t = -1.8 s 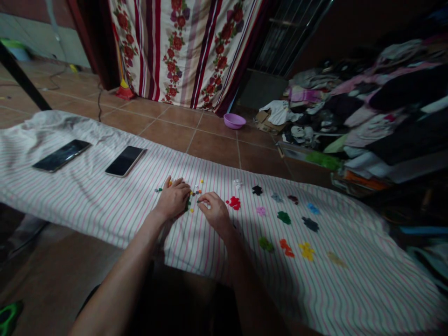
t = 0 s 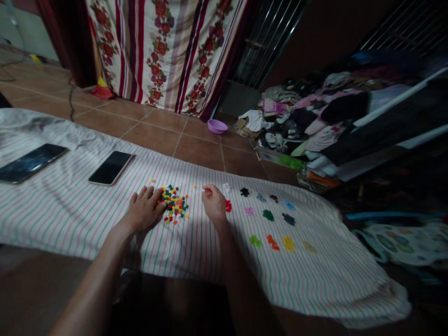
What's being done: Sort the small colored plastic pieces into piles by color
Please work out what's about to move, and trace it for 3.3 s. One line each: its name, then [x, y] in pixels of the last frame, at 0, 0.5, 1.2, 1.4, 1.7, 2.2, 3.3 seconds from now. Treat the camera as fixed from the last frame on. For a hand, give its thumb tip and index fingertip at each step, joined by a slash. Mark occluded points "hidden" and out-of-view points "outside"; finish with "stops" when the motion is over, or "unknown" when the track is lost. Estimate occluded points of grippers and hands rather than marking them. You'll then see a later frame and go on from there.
small white plastic piece: [204, 189] [229, 187] [230, 188] hidden hidden hidden hidden
right hand: [205, 193]/[202, 189] [231, 188]/[228, 186] [233, 190]/[228, 186] [236, 191]/[231, 187] [235, 192]/[230, 188] [220, 189]/[213, 186] [182, 189]/[177, 189]

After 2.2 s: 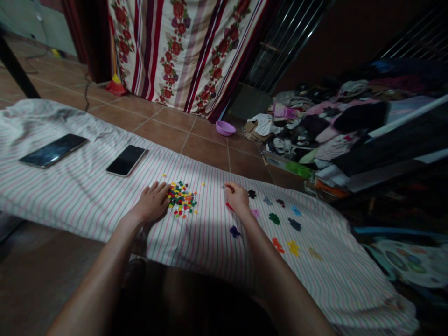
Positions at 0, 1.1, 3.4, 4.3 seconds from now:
right hand: [228, 189]/[222, 186] [191, 186]/[186, 186] [284, 210]/[280, 202] [246, 193]/[240, 190]

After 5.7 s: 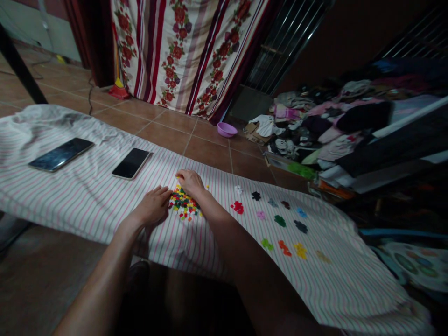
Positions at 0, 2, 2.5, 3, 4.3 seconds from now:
small yellow plastic piece: [178, 175] [305, 252] [298, 249] hidden hidden
right hand: [179, 178]/[174, 178] [308, 258]/[299, 248] [294, 252]/[291, 244] [295, 249]/[293, 245] [339, 275]/[326, 264]

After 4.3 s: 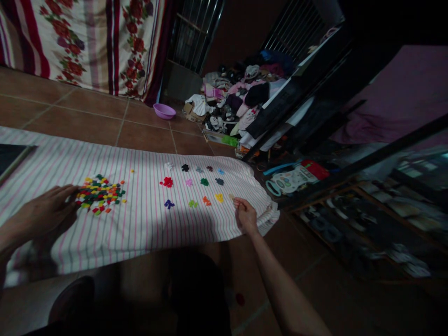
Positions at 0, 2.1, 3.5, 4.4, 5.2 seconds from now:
small yellow plastic piece: [124, 201] [124, 201] [124, 201] [126, 202] [191, 197]
left hand: [77, 200]/[78, 189] [75, 197]/[81, 189] [73, 200]/[84, 190] [69, 209]/[77, 193] [72, 204]/[75, 193]
right hand: [239, 203]/[234, 199] [201, 203]/[199, 197] [162, 201]/[157, 198] [128, 201]/[124, 201] [192, 201]/[190, 198]

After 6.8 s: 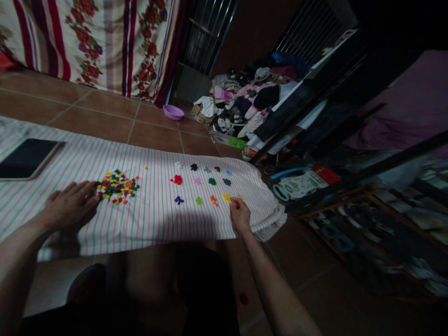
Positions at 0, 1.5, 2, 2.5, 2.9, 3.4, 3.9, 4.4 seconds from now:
small red plastic piece: hidden hidden hidden hidden [115, 194] [177, 173] [174, 177] hidden
left hand: [93, 195]/[92, 186] [95, 200]/[96, 182] [104, 207]/[98, 183] [110, 208]/[101, 183] [111, 205]/[100, 182] [103, 197]/[95, 178] [99, 189]/[96, 176] [100, 189]/[97, 176]
right hand: [232, 203]/[230, 200] [137, 202]/[131, 202] [121, 199]/[116, 200] [117, 199]/[113, 198] [116, 197]/[109, 195] [179, 174]/[174, 172] [178, 177]/[171, 176] [176, 176]/[170, 177]

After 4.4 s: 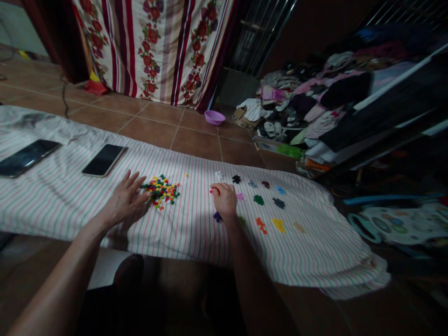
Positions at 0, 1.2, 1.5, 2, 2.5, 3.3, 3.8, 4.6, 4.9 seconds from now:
small red plastic piece: hidden hidden hidden hidden [154, 202] [212, 188] hidden hidden hidden
left hand: [147, 194]/[146, 180] [146, 202]/[149, 187] [145, 204]/[150, 189] [145, 205]/[150, 189] [144, 205]/[149, 189] [145, 204]/[147, 189] [145, 205]/[146, 190] [144, 205]/[145, 190] [140, 203]/[146, 188]
right hand: [216, 189]/[209, 189] [174, 202]/[167, 200] [159, 207]/[156, 205] [153, 206]/[151, 205] [154, 204]/[154, 205] [216, 190]/[210, 189] [222, 191]/[218, 186] [222, 192]/[217, 189] [217, 189]/[213, 186]

